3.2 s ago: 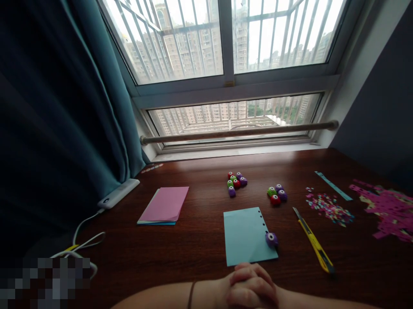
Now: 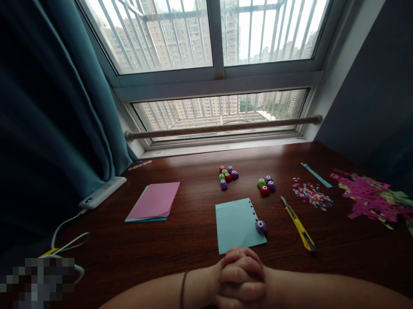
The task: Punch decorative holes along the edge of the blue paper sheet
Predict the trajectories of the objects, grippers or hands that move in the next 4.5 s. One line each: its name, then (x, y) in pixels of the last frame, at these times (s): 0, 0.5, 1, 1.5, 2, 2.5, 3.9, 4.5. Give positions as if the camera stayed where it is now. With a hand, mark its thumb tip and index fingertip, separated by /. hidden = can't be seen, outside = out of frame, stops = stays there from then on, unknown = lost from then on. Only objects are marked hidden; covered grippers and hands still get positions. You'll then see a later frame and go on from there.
left hand: (221, 250)/(227, 267) (220, 260)/(228, 266) (254, 269)/(246, 226) (251, 239)/(247, 206) (258, 241)/(253, 209) (259, 242)/(265, 219) (260, 241)/(261, 225) (259, 242)/(265, 219)
right hand: (246, 259)/(252, 257) (273, 283)/(267, 281) (226, 296)/(206, 269) (268, 227)/(264, 217) (265, 229)/(260, 222) (265, 230)/(259, 219) (235, 199)/(242, 193) (253, 202)/(250, 197)

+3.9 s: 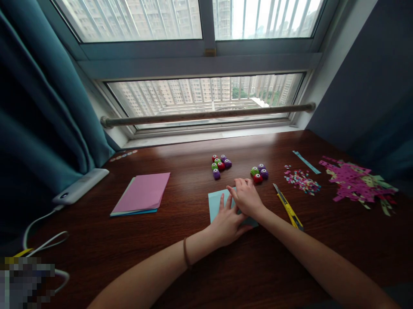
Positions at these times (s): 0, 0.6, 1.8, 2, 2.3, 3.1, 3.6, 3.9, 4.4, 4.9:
purple craft punch: hidden (254, 211) (264, 181) stops
left hand: (252, 227)/(253, 212) (251, 228)/(258, 206) (251, 227)/(247, 197) (251, 226)/(247, 197) (250, 225)/(247, 197) (249, 225)/(247, 199) (251, 226)/(249, 203) (251, 225)/(248, 203) unknown
right hand: (228, 188)/(235, 182) (246, 190)/(243, 185) (265, 184)/(264, 178) (265, 183)/(268, 179) (259, 193)/(263, 193) (257, 208)/(260, 209) (301, 172)/(304, 173) (308, 172)/(312, 172) (311, 168)/(312, 170) (302, 169)/(304, 171)

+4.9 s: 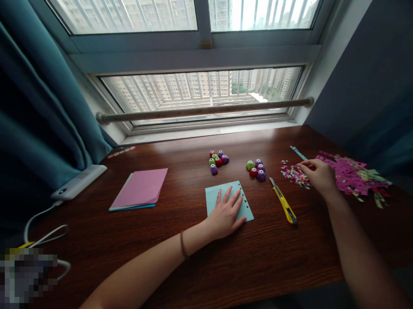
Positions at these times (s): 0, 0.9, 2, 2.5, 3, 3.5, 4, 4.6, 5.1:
purple craft punch: (225, 159) (224, 160) (240, 180) (256, 205) (254, 205) (254, 205) (254, 206) (254, 209) (253, 210)
right hand: (298, 164)/(300, 166) (223, 164)/(218, 156) (241, 181)/(240, 178) (259, 209)/(257, 204) (257, 210)/(257, 205) (257, 210)/(256, 205) (255, 210)/(254, 205) (257, 214)/(255, 209) (256, 216)/(254, 210)

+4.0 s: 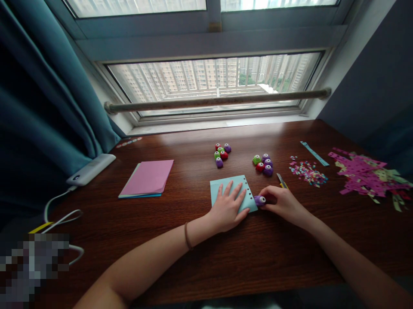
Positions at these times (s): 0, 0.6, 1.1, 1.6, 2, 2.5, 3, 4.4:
right hand: (261, 206)/(260, 200) (263, 209)/(261, 204) (262, 211)/(259, 205) (262, 209)/(258, 204) (261, 211)/(257, 205) (262, 211)/(257, 204) (262, 211)/(258, 204) (237, 174)/(239, 164)

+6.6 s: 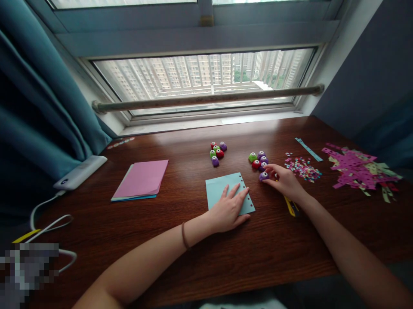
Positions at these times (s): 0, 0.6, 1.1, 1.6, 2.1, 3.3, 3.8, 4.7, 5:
purple craft punch: (264, 177) (262, 174) (256, 187) (243, 192) (236, 186) (236, 190) (239, 193) (246, 196) (251, 166)
yellow utility knife: (288, 203) (288, 203) (288, 203) (288, 203) (285, 197) (270, 192) (272, 186) (282, 194) (282, 194)
left hand: (251, 217)/(251, 190) (247, 215)/(250, 190) (249, 210)/(244, 181) (245, 199)/(245, 192) (236, 189)/(235, 191) (239, 192)/(232, 193) (243, 201)/(236, 192) (244, 208)/(247, 192) (246, 214)/(251, 206)
right hand: (264, 181)/(263, 170) (266, 173)/(264, 168) (260, 183)/(256, 182) (254, 188)/(255, 189) (274, 182)/(278, 184) (261, 189)/(260, 193) (266, 182)/(268, 183) (247, 199)/(245, 191) (252, 167)/(250, 165)

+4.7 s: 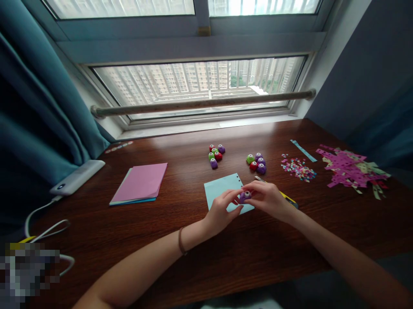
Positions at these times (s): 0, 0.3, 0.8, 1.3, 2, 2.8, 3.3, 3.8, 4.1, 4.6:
light blue paper sheet: (228, 196) (227, 196) (228, 196) (227, 196) (226, 198) (231, 220) stops
purple craft punch: (244, 197) (249, 167) (244, 165) stops
left hand: (242, 208)/(245, 192) (244, 214)/(249, 206) (246, 219)/(240, 222) (246, 220)/(240, 222) (247, 221)/(242, 222) (249, 225)/(246, 212) (251, 224)/(254, 207) (246, 229)/(250, 217) (247, 234)/(250, 224) (246, 231)/(248, 224)
right hand: (245, 199)/(243, 192) (249, 168)/(248, 166) (243, 176)/(241, 174) (245, 200)/(244, 200) (303, 158)/(300, 158) (289, 163)/(286, 162) (263, 182)/(262, 183) (236, 185)/(237, 186) (215, 170)/(221, 168) (214, 166)/(219, 164)

